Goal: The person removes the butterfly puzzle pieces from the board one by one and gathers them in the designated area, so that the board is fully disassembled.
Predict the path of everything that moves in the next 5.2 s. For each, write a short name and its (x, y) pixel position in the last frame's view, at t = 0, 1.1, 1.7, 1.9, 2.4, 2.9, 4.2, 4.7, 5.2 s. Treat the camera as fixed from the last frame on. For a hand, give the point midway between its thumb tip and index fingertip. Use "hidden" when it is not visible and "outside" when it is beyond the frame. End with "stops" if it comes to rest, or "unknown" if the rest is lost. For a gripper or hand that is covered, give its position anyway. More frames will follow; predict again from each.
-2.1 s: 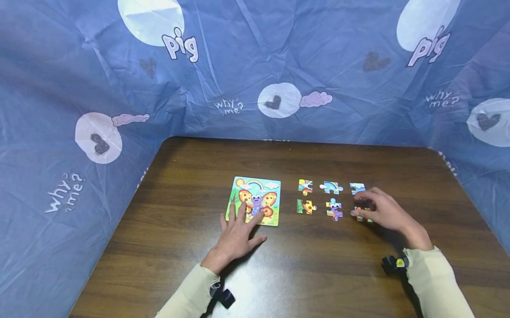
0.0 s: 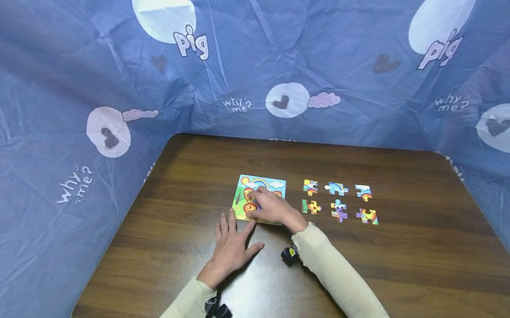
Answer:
green corner puzzle piece with orange wing edge: (243, 211) (243, 209) (243, 208) (243, 208) (243, 207) (248, 205) (292, 213) (304, 222) (309, 228)
right hand: (245, 203) (240, 205) (240, 205) (240, 205) (241, 205) (248, 201) (289, 210) (300, 218) (305, 223)

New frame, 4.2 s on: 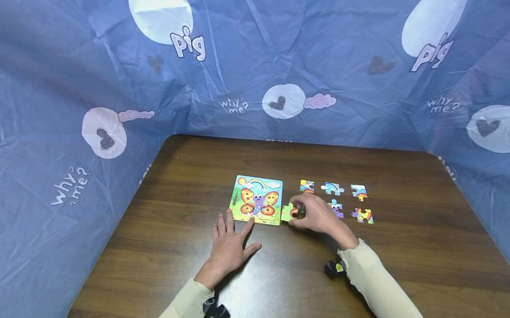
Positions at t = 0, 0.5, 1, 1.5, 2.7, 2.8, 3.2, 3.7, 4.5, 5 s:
green corner puzzle piece with orange wing edge: (289, 213) (301, 222) (306, 227) stops
right hand: (286, 210) (297, 218) (302, 223) (303, 226) (300, 224) (300, 221) (289, 203) (260, 197) (249, 201) (253, 205)

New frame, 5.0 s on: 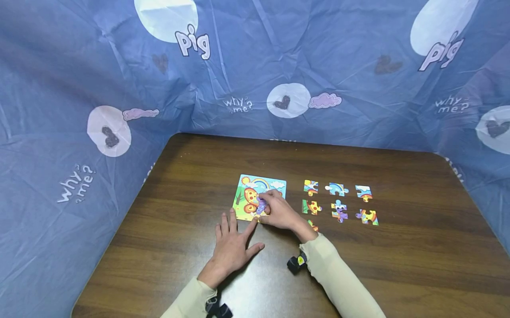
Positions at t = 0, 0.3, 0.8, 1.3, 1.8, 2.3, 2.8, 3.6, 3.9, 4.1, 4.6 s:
puzzle piece with purple butterfly lower body: (260, 211) (259, 211) (259, 211) (259, 211) (259, 211) (260, 210) (259, 210) (259, 209) (261, 208) (264, 207) (275, 207)
right hand: (256, 204) (256, 205) (253, 210) (252, 211) (253, 212) (253, 212) (254, 211) (254, 210) (257, 207) (259, 207) (270, 205)

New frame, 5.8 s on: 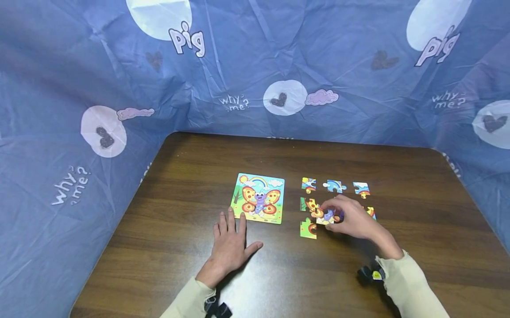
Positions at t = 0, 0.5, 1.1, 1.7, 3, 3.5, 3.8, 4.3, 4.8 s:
puzzle piece with purple butterfly lower body: (326, 216) (336, 225) (341, 232) stops
right hand: (317, 214) (327, 222) (333, 230) (331, 230) (314, 203) (283, 195) (269, 198) (263, 205) (262, 207)

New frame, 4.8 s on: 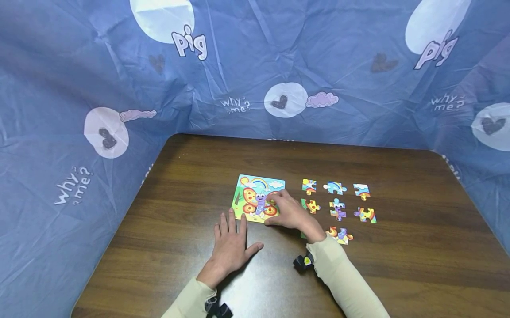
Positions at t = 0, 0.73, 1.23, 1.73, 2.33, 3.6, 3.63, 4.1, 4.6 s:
corner puzzle piece with orange wing spot: (272, 212) (271, 212) (271, 214) (275, 212) (293, 213) (352, 219) (353, 219) (366, 227) (372, 238)
right hand: (263, 209) (263, 214) (263, 217) (266, 214) (283, 212) (339, 218) (340, 218) (352, 225) (357, 236)

